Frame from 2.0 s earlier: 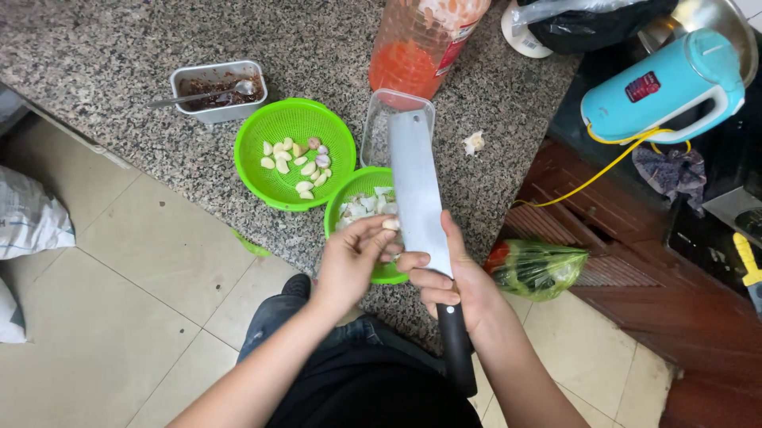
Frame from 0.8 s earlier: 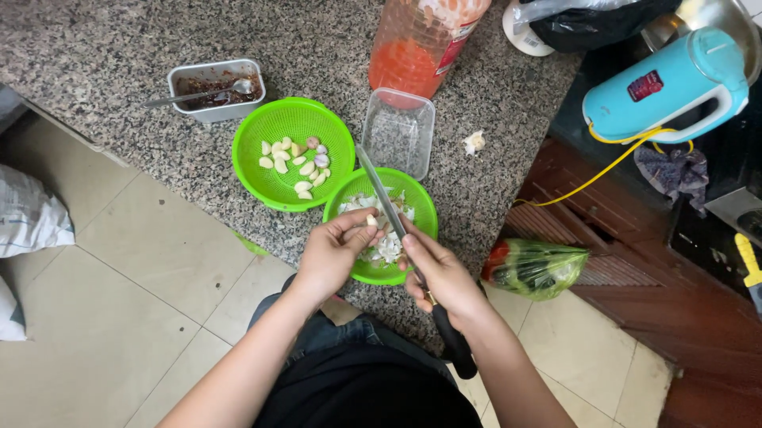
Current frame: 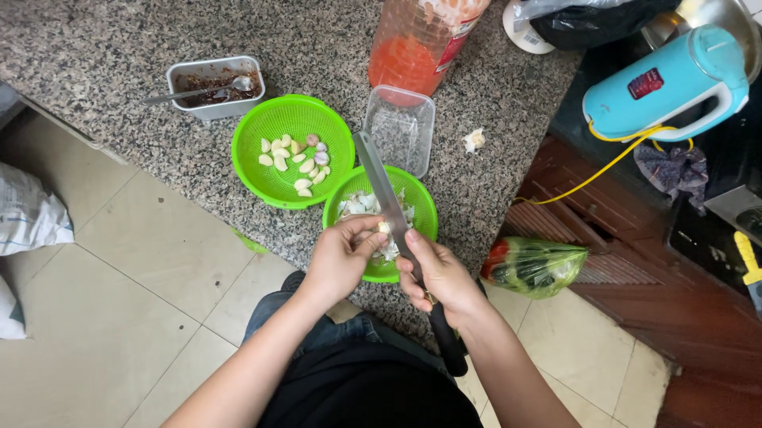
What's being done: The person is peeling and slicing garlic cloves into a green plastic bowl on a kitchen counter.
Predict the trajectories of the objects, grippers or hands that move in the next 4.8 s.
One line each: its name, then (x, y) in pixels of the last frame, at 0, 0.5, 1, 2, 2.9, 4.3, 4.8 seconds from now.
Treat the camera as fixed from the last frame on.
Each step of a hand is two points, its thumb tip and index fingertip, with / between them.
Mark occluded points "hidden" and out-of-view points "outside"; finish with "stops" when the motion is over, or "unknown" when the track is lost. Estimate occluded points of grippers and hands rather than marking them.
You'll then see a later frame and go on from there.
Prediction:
kitchen knife with black handle: (407, 250) (431, 247) (399, 254) (404, 246) (400, 244) (454, 261) (453, 263)
garlic clove: (383, 227) (368, 219) (371, 224) (374, 220) (368, 214) (288, 171) (288, 171)
left hand: (389, 237)/(389, 221) (364, 225)/(373, 209) (369, 225)/(372, 214) (372, 220)/(370, 204) (371, 217)/(374, 212) (391, 236)/(392, 222) (378, 224)/(377, 221)
right hand: (406, 224)/(401, 253) (429, 212)/(425, 241) (398, 240)/(389, 218) (401, 212)/(393, 247) (401, 235)/(385, 219) (458, 222)/(432, 235) (456, 225)/(428, 238)

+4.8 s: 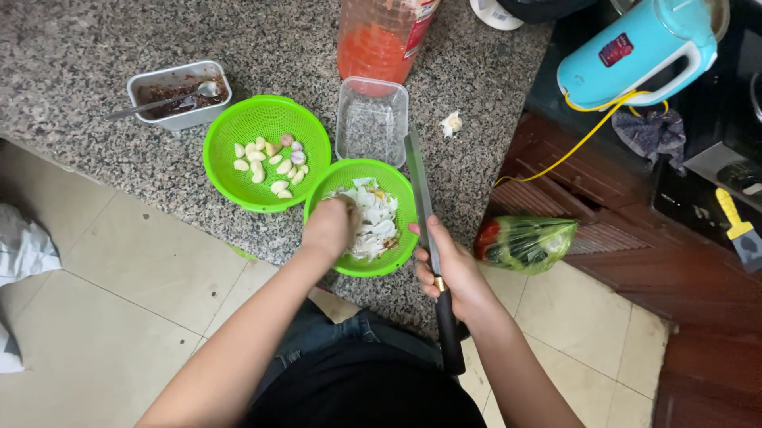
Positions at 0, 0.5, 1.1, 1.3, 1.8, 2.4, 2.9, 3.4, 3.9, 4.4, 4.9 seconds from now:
kitchen knife with black handle: (432, 252) (401, 249) (386, 244) (380, 246) (385, 246) (383, 249) (384, 246) (414, 240) (417, 238) (408, 249) (400, 244)
garlic clove: hidden (360, 215) (361, 219) (360, 220) (365, 227) (361, 236) (370, 235) (376, 215) (362, 204) (350, 211) (354, 213)
left hand: (357, 220)/(357, 217) (376, 236)/(363, 206) (363, 209)/(369, 224) (360, 208)/(370, 226) (369, 218)/(370, 220) (367, 226)/(371, 226) (376, 231)/(379, 226) (371, 219)/(374, 207) (364, 206)/(371, 200) (351, 215)/(356, 203) (363, 219)/(361, 202)
right hand: (431, 213)/(406, 229) (396, 230)/(387, 219) (385, 247)/(384, 207) (379, 247)/(375, 211) (381, 246)/(379, 209) (382, 256)/(374, 218) (386, 253)/(380, 223) (424, 199)/(397, 239) (427, 193)/(405, 235) (402, 209)/(392, 240) (399, 219)/(397, 252)

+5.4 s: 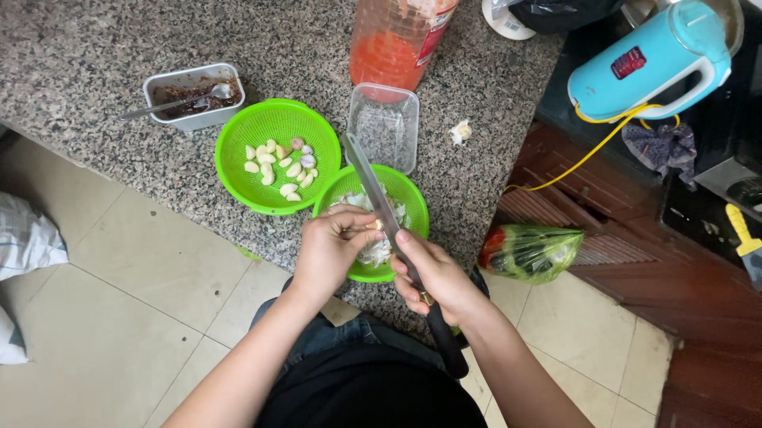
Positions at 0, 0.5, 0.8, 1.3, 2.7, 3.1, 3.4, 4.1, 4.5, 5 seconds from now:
left hand: (386, 236)/(378, 215) (384, 235)/(377, 216) (381, 234)/(372, 216) (383, 238)/(377, 221) (380, 226)/(378, 214) (374, 225)/(376, 217) (371, 223)/(376, 215) (375, 222)/(376, 210) (366, 216)/(367, 210) (366, 218)/(372, 218)
right hand: (398, 224)/(390, 253) (403, 226)/(400, 258) (401, 230)/(390, 254) (404, 232)/(386, 252) (405, 229)/(400, 263) (401, 223)/(398, 257) (398, 231)/(388, 225) (411, 218)/(394, 222) (403, 225)/(393, 263) (407, 225)/(384, 228)

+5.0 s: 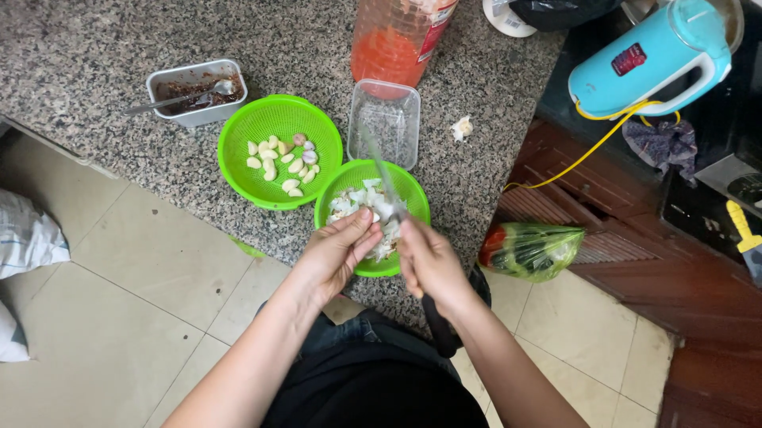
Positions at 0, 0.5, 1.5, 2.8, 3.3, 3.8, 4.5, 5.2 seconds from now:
kitchen knife with black handle: (408, 243) (408, 246) (409, 241) (466, 275) (459, 263) (437, 208) (430, 206) (430, 206)
green plastic colander: (371, 218) (371, 218) (371, 218) (371, 218) (371, 218) (377, 223) (518, 320) (471, 347)
left hand: (367, 212)/(373, 213) (367, 216)/(362, 201) (366, 215)/(378, 220) (372, 236)/(385, 214) (368, 245)/(386, 205) (353, 252)/(316, 227) (464, 301)/(446, 283) (420, 295)/(415, 278)
right hand: (407, 219)/(384, 223) (402, 226)/(395, 207) (410, 211)/(397, 248) (468, 243)/(450, 245) (450, 235)/(460, 241) (441, 207)/(453, 198) (549, 384)/(548, 370) (475, 336)/(473, 333)

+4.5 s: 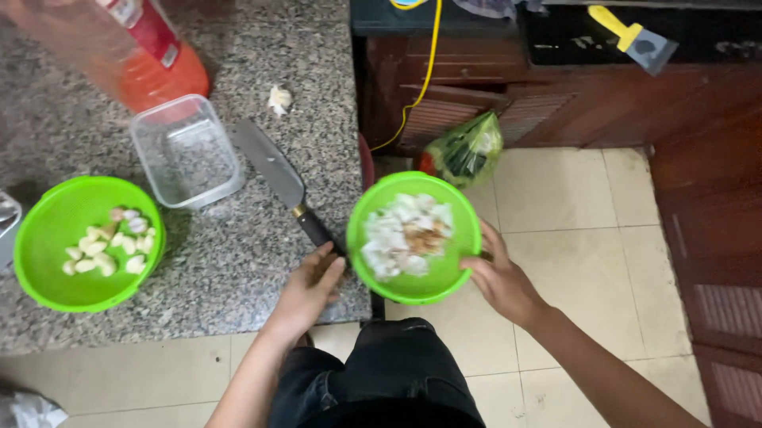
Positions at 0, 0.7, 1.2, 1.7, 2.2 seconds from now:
green plastic colander: (413, 238) (434, 268) (443, 256) (428, 128) (317, 102)
green colander of peeled garlic: (89, 244) (89, 244) (89, 244) (89, 244) (80, 231)
left hand: (345, 257)/(335, 246) (315, 273)/(309, 259) (307, 283)/(302, 272) (170, 259)/(189, 262) (112, 273)/(127, 274)
right hand: (470, 274)/(460, 264) (432, 257)/(431, 254) (451, 253)/(451, 251) (465, 148)/(461, 166) (362, 111)/(367, 119)

